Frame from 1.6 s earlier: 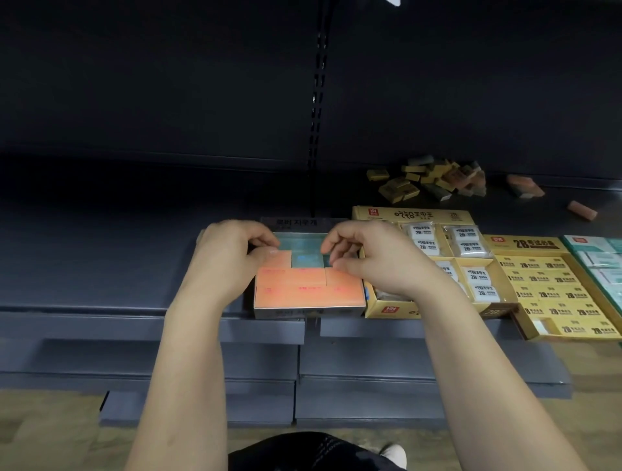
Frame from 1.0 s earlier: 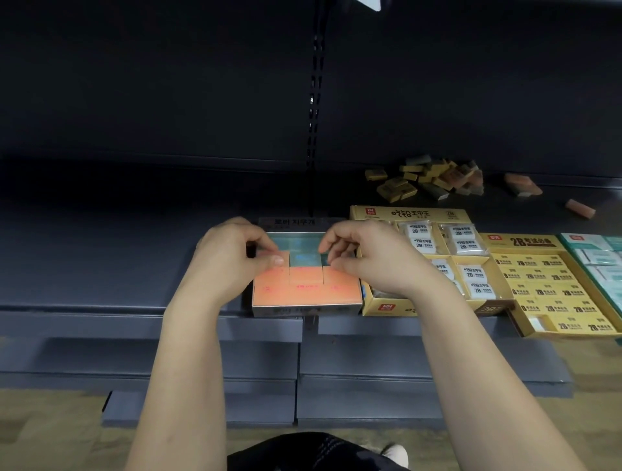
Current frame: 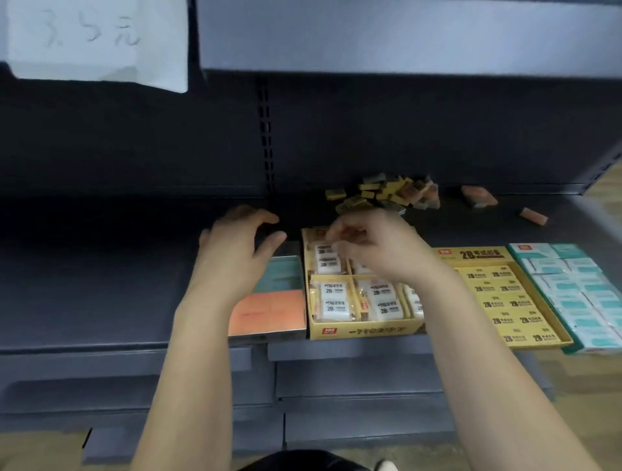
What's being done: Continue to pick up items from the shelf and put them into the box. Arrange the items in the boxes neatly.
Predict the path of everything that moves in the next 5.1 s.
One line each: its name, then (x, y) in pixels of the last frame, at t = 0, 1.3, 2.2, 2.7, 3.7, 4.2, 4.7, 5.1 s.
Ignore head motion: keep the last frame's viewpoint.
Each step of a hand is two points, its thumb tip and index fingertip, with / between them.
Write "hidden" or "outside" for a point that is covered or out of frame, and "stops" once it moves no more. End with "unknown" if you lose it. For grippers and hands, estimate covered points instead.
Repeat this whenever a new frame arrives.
orange eraser: (410, 192) (410, 192) (570, 224) (594, 240) (497, 222) (403, 236) (311, 245) (264, 275)
orange eraser: (534, 216) (534, 216) (534, 216) (539, 221) (473, 187) (348, 217) (249, 225) (218, 241)
left hand: (282, 230)/(277, 220) (414, 197)/(403, 187) (536, 217)/(528, 202) (539, 223)/(544, 208) (498, 195)/(488, 186) (361, 209)/(359, 206) (252, 226)/(256, 215) (223, 235)/(225, 224)
right hand: (333, 244)/(324, 240) (443, 181)/(439, 186) (581, 218)/(612, 237) (608, 234)/(620, 250) (508, 238)/(529, 233) (406, 245)/(398, 222) (310, 247)/(310, 239) (269, 268)/(255, 268)

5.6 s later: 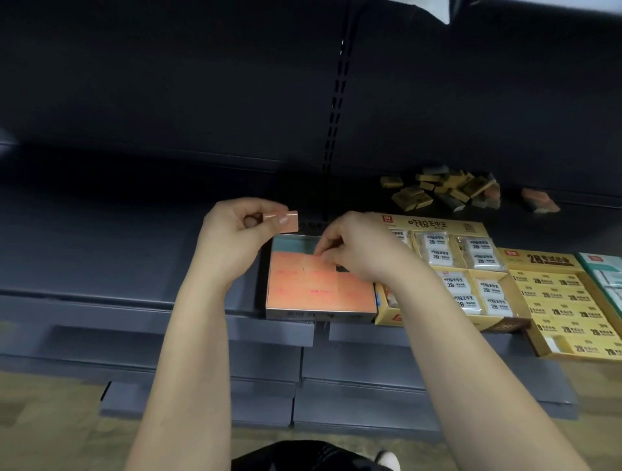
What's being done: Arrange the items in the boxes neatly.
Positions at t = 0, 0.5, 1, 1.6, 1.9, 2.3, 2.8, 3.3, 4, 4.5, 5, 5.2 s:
orange eraser: (282, 221) (290, 237) (290, 244) stops
orange eraser: (535, 195) (535, 195) (535, 195) (535, 195) (535, 195) (535, 195) (535, 195) (543, 195) (559, 201) (609, 224) outside outside
white eraser in teal sleeve: (542, 206) (542, 206) (542, 206) (542, 206) (542, 206) (542, 206) (542, 206) (542, 206) (542, 206) (543, 206) (564, 220) (572, 215)
left hand: (288, 215)/(292, 207) (287, 227)/(296, 224) (290, 238)/(296, 233) (326, 207)/(330, 200) (383, 193)/(377, 190) (447, 187)/(444, 183) (520, 194)/(509, 191) (563, 206)/(549, 197) (567, 207)/(553, 194) (541, 214)/(533, 210) (571, 229)/(556, 209) (581, 225)/(560, 201)
right hand: (322, 254)/(313, 254) (354, 231)/(340, 224) (378, 223)/(371, 220) (408, 217)/(402, 216) (463, 208)/(456, 208) (536, 202)/(526, 202) (577, 200)/(563, 201) (548, 191)/(553, 209) (575, 207)/(570, 198) outside outside outside

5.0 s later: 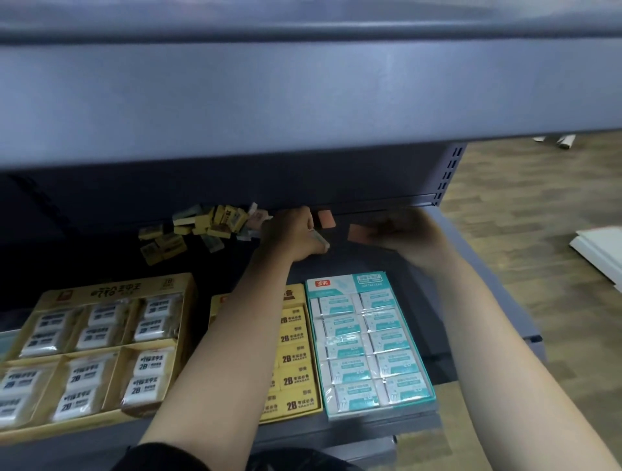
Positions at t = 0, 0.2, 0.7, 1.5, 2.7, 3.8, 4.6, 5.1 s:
orange eraser: (362, 234) (354, 232) (268, 247) (16, 326) outside outside stops
white eraser in teal sleeve: (320, 240) (314, 236) (202, 251) outside outside (152, 281) (349, 306) hidden
left hand: (327, 248)/(312, 229) (322, 245)/(302, 223) (219, 262)/(185, 231) outside outside (159, 284)/(164, 271) (365, 305)/(369, 299) (383, 308)/(382, 303)
right hand: (367, 242)/(364, 230) (366, 247)/(351, 227) (264, 263)/(250, 242) outside/(2, 319) outside (276, 290)/(264, 293) (409, 288)/(404, 292) (415, 287)/(414, 291)

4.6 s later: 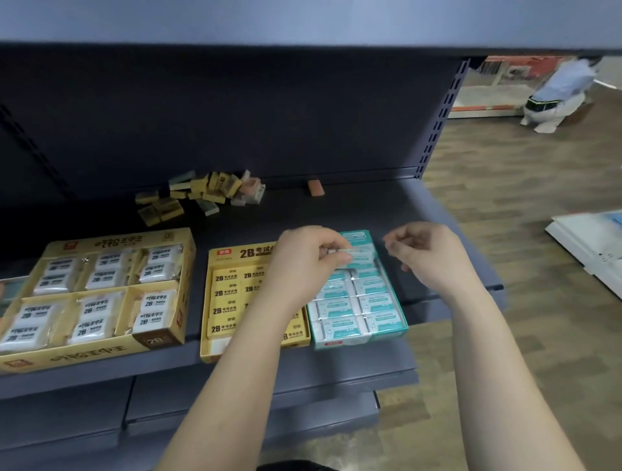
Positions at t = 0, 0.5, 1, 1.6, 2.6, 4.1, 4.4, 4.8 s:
orange eraser: (316, 187) (316, 187) (316, 187) (316, 187) (321, 194) (331, 201) (312, 214) (257, 231)
orange eraser: (250, 186) (250, 186) (250, 186) (250, 186) hidden (265, 186) (260, 200) (199, 214)
left hand: (350, 251)/(353, 247) (366, 257)/(366, 254) (364, 255)/(369, 255) (290, 222)/(293, 216) (256, 179)/(254, 181) (265, 177)/(257, 185) (268, 185)/(261, 184) (194, 200)/(204, 198)
right hand: (389, 241)/(385, 244) (395, 241)/(393, 243) (387, 235)/(386, 239) (339, 196)/(338, 203) (318, 192)/(324, 191) (330, 215)/(331, 205) (314, 232)/(307, 203) (253, 235)/(249, 229)

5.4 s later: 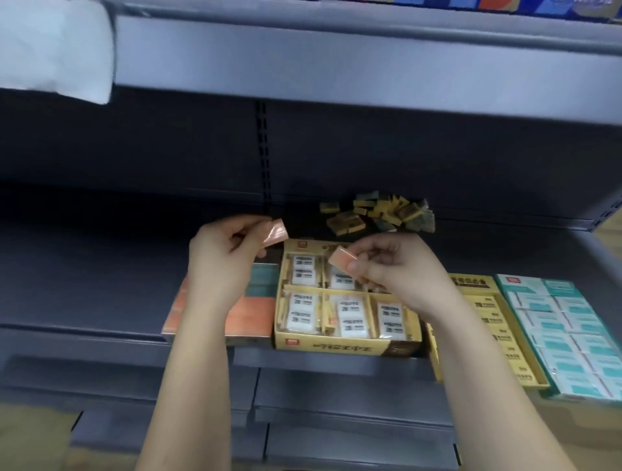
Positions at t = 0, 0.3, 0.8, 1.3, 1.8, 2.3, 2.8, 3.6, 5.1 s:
orange eraser: (343, 260) (279, 254) (261, 287) (264, 271) stops
orange eraser: (274, 233) (223, 236) (190, 249) (189, 251) (199, 250) (220, 254) (256, 261) (261, 287) (260, 287)
left hand: (265, 221)/(273, 216) (216, 225)/(222, 220) (194, 241)/(193, 234) (199, 246)/(194, 233) (206, 249)/(195, 227) (226, 256)/(214, 228) (261, 262)/(264, 243) (267, 290)/(275, 282) (268, 276)/(268, 270)
right hand: (349, 267)/(345, 255) (282, 259)/(278, 247) (253, 280)/(255, 280) (264, 261)/(259, 261) (260, 270)/(257, 264) (266, 255)/(260, 256) (310, 242)/(303, 242) (346, 240)/(339, 239) (377, 213)/(371, 214)

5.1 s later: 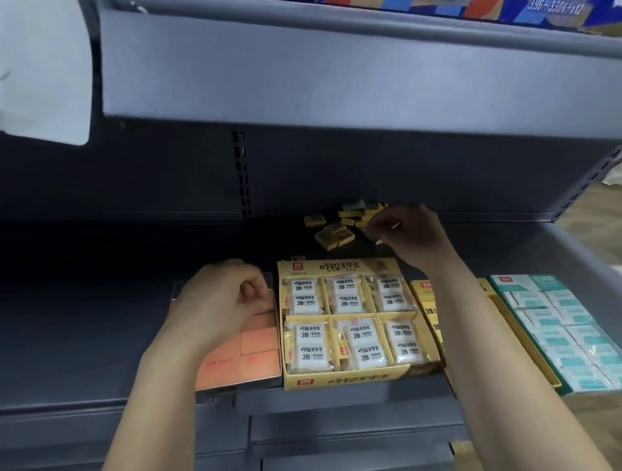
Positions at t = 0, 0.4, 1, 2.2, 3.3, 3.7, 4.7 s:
blue-gray eraser: (354, 205) (354, 205) (353, 202) (379, 234) (251, 316) (248, 323) (264, 321)
yellow 2B eraser: hidden hidden (306, 256) (303, 235) (198, 290) (191, 290) (287, 259)
left hand: (267, 306)/(269, 301) (273, 260)/(279, 260) (294, 236)/(299, 233) (307, 244)/(307, 230) (221, 299)/(217, 277) (212, 301)/(209, 279) (271, 241)/(293, 239)
right hand: (374, 225)/(366, 226) (368, 212)/(360, 200) (363, 199)/(360, 209) (380, 242)/(369, 210) (252, 307)/(257, 304) (246, 315)/(253, 315) (374, 268)/(365, 268)

